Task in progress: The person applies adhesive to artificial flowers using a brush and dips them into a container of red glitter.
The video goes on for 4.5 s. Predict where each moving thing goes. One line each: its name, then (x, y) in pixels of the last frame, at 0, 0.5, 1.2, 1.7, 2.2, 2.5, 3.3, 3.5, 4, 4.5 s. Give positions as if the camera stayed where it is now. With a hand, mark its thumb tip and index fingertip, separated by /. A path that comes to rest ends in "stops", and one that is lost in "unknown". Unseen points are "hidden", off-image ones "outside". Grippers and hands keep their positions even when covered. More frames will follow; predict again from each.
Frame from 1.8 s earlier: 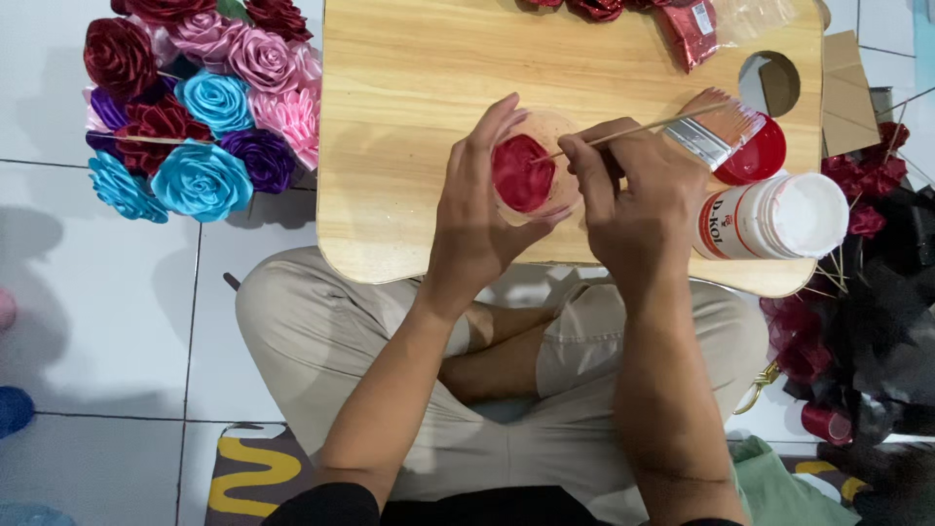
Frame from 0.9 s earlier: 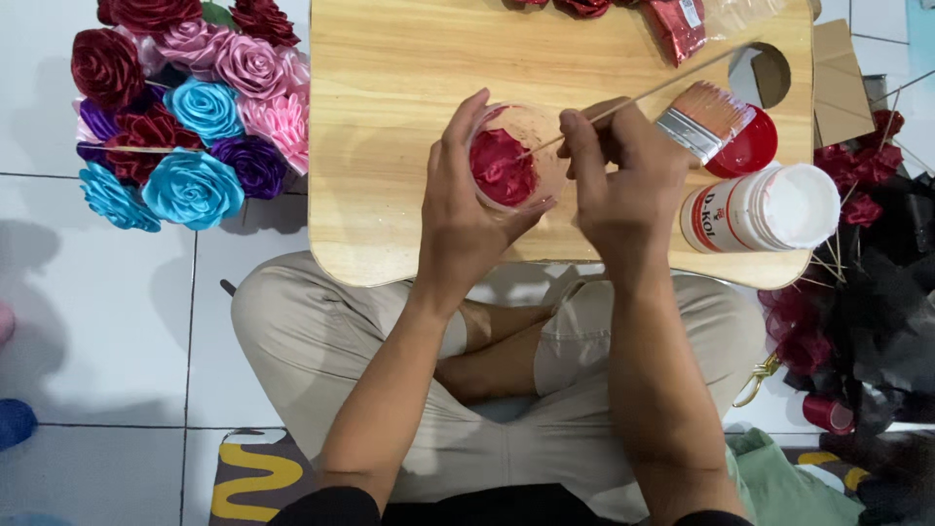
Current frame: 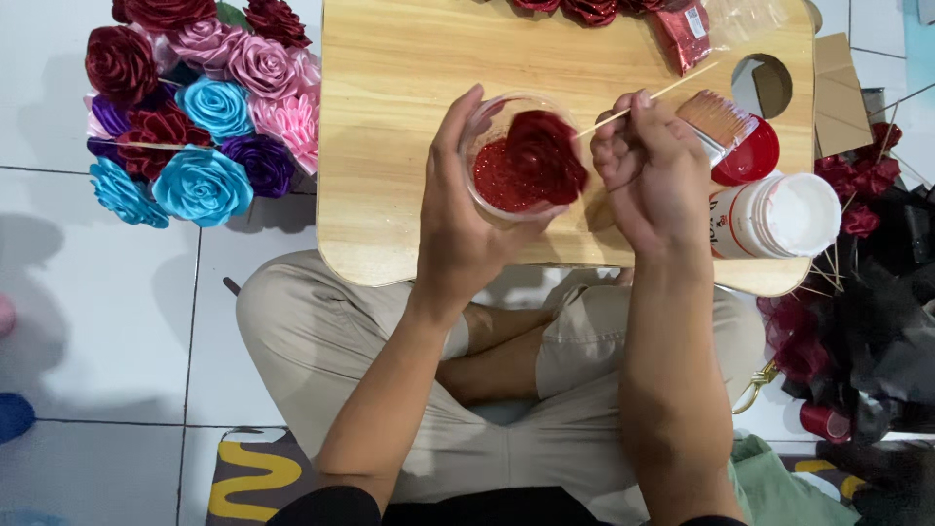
dark red satin rose on a stick: (546, 156) (540, 156) (514, 164) (545, 143) (498, 161) (493, 172) (495, 168) (508, 169) (573, 118) (542, 156)
left hand: (566, 204)/(473, 95) (569, 206)/(478, 96) (564, 199)/(467, 95) (568, 204)/(470, 96) (559, 199)/(465, 91) (555, 200)/(457, 96) (564, 203)/(455, 98) (575, 210)/(477, 102) (579, 213)/(475, 103) (564, 205)/(454, 97)
right hand: (635, 98)/(621, 109) (673, 85)/(645, 105) (648, 105)/(620, 117) (673, 101)/(654, 108) (581, 176)/(550, 188) (603, 160)/(574, 184) (638, 133)/(620, 137) (648, 123)/(625, 129) (639, 117)/(639, 104) (693, 114)/(702, 106)

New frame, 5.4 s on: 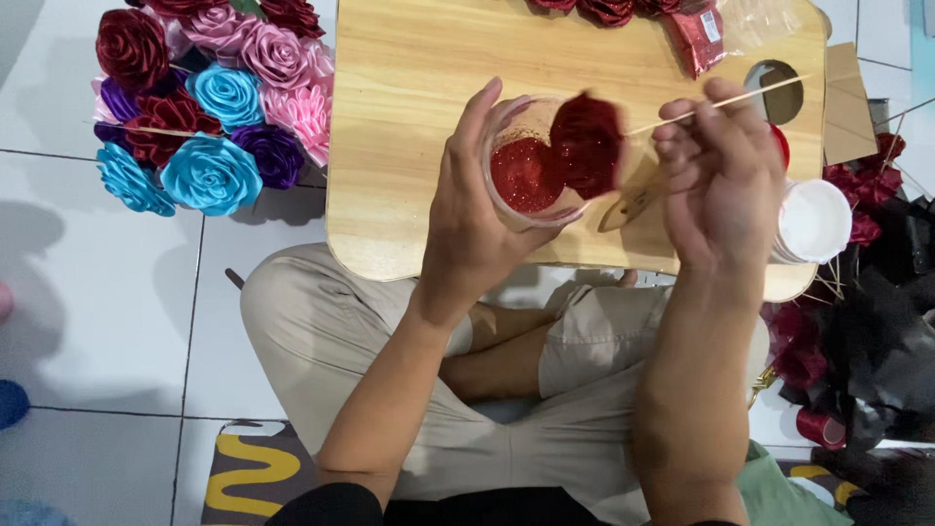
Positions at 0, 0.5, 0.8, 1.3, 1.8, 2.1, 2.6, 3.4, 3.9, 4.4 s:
dark red satin rose on a stick: (587, 145) (606, 149) (553, 168) (530, 172) (572, 153) (576, 145) (523, 162) (577, 150) (566, 142) (513, 143)
left hand: (587, 209)/(489, 90) (599, 223)/(512, 102) (594, 219)/(506, 98) (589, 216)/(509, 97) (587, 210)/(478, 90) (589, 209)/(482, 90) (584, 211)/(490, 95) (581, 213)/(473, 90) stops
right hand: (700, 109)/(706, 90) (672, 120)/(664, 90) (708, 118)/(716, 106) (584, 192)/(559, 197) (699, 123)/(702, 111) (682, 121)/(688, 108) (614, 180)/(601, 183) (689, 125)/(698, 108) (718, 98)/(698, 97) (671, 174)/(646, 168)

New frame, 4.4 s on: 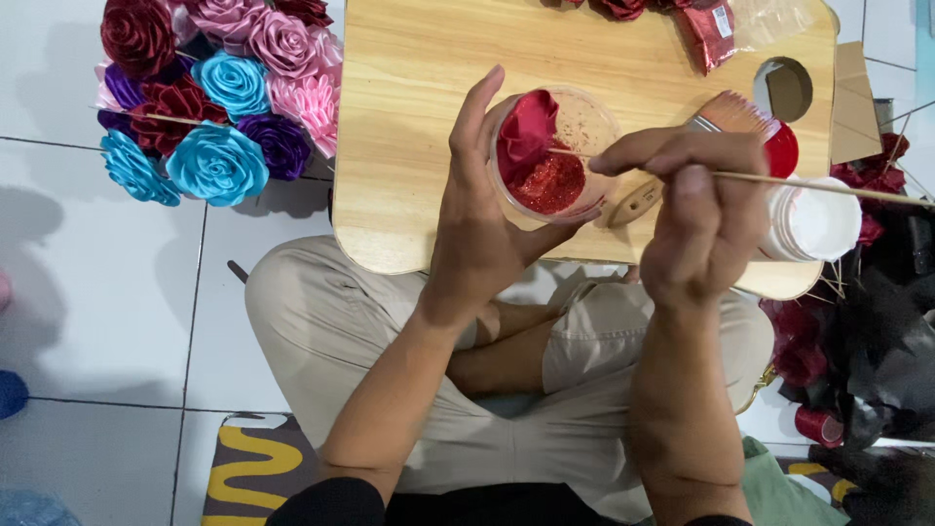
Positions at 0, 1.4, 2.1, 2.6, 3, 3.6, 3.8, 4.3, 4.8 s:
dark red satin rose on a stick: (529, 136) (588, 193) (599, 137) (598, 145) (554, 153) (546, 149) (559, 131) (536, 164) (497, 114)
clear cup of red glitter: (552, 155) (606, 194) (553, 162) (557, 166) (542, 171) (533, 170) (535, 173) (549, 195) (538, 175)
left hand: (599, 210)/(493, 83) (632, 255)/(593, 135) (601, 214)/(495, 75) (607, 218)/(507, 79) (573, 216)/(523, 94) (566, 222)/(510, 85) (582, 232)/(513, 80) (611, 213)/(566, 101) (547, 156)/(491, 39)
right hand: (689, 169)/(663, 163) (692, 122)/(671, 157) (692, 107)/(674, 103) (704, 102)/(682, 82) (696, 94)/(666, 100) (705, 102)/(683, 102) (682, 107)/(666, 104) (649, 111)/(628, 108) (691, 90)/(628, 112)

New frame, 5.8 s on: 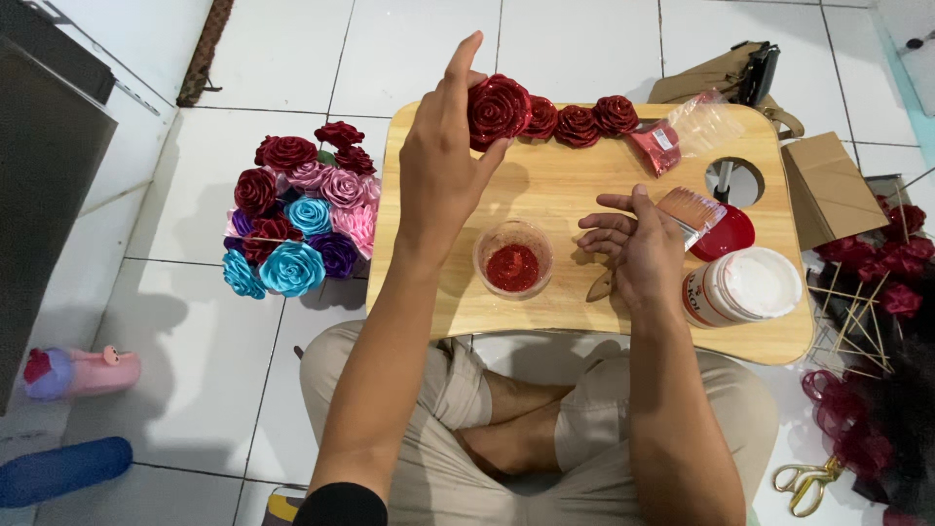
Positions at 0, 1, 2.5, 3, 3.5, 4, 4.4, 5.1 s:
dark red satin rose on a stick: (497, 111) (511, 134) stops
clear cup of red glitter: (513, 260) (513, 260) (495, 267) (489, 273) (492, 279) (491, 263) (502, 262) (520, 250)
dark red satin rose on a stick: (256, 191) (256, 191) (256, 191) (260, 192) (274, 202) (252, 190) (367, 227) (548, 221)
left hand: (509, 139)/(474, 43) (498, 198)/(477, 160) (264, 231)/(257, 218) (280, 207)/(265, 176) (247, 187)/(247, 187) (224, 183)/(231, 189) (340, 219)/(346, 216) (509, 244)/(525, 230)
right hand: (638, 185)/(599, 203) (628, 188)/(597, 199) (498, 253)/(495, 256) (452, 292)/(450, 292) (467, 282)/(465, 288) (481, 267)/(478, 274) (481, 277)/(495, 226) (609, 203)/(567, 190)

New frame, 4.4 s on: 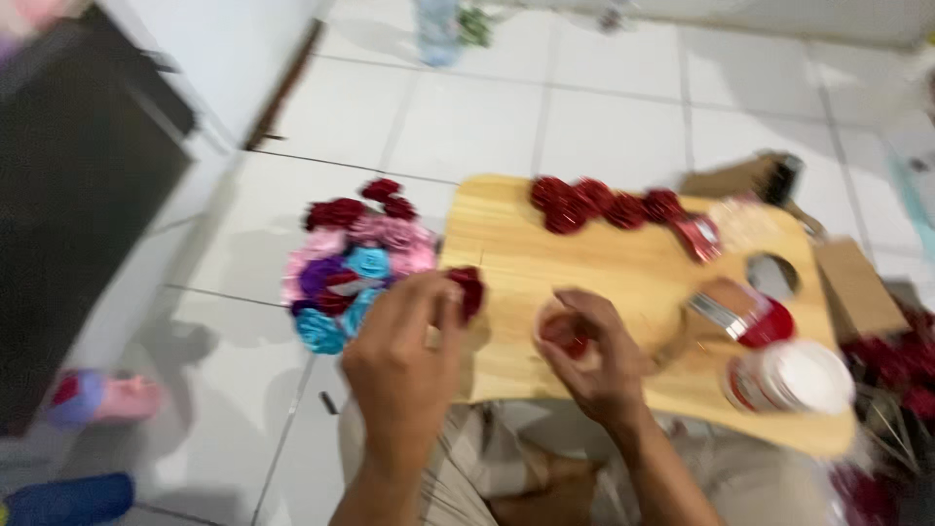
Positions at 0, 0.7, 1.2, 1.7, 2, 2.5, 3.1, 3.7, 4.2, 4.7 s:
dark red satin rose on a stick: (463, 294) (608, 295) (620, 314) (646, 330) (649, 337) (673, 357) (680, 365) stops
wide paintbrush with wooden handle: (713, 317) (713, 317) (701, 301) (924, 325) outside (839, 371) (855, 366) (872, 371) (904, 376) (911, 384)
left hand: (445, 287)/(449, 283) (574, 313)/(590, 302) (591, 332)/(596, 323) (613, 343)/(614, 337) (616, 349)/(619, 342) (638, 368)/(638, 359) (645, 371)/(648, 366) stops
right hand: (544, 343)/(562, 296) (671, 283)/(624, 266) (665, 346)/(668, 344) outside outside (886, 370)/(863, 392) (920, 369)/(884, 378) outside/(921, 380) outside outside

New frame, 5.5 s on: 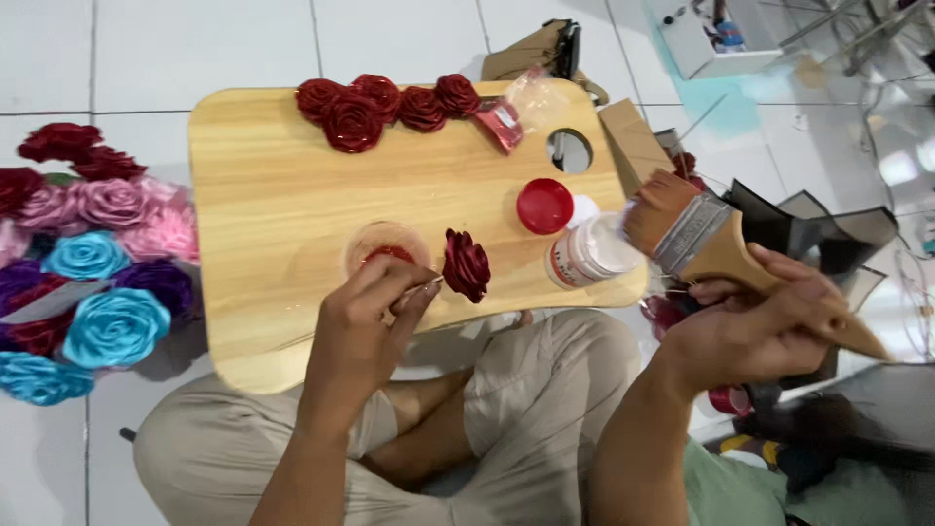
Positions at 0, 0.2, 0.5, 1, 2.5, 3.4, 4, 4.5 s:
dark red satin rose on a stick: (466, 264) (412, 251) (384, 251) (373, 243) (384, 234) (375, 240) (345, 225) (345, 228)
wide paintbrush with wooden handle: (709, 245) (646, 209) (533, 226) (516, 229) (512, 225) (487, 236) (476, 242) (463, 248)
left hand: (432, 290)/(437, 281) (376, 278)/(382, 258) (355, 269)/(358, 260) (336, 261)/(349, 258) (358, 251)/(365, 248) (354, 253)/(357, 246) (327, 245)/(337, 247) (324, 247)/(332, 247)
right hand: (824, 281)/(772, 274) (747, 209)/(703, 211) (611, 202)/(589, 221) (592, 203)/(589, 214) (596, 203)/(586, 217) (567, 207)/(548, 224) (546, 213)/(538, 228) (532, 215)/(525, 236)

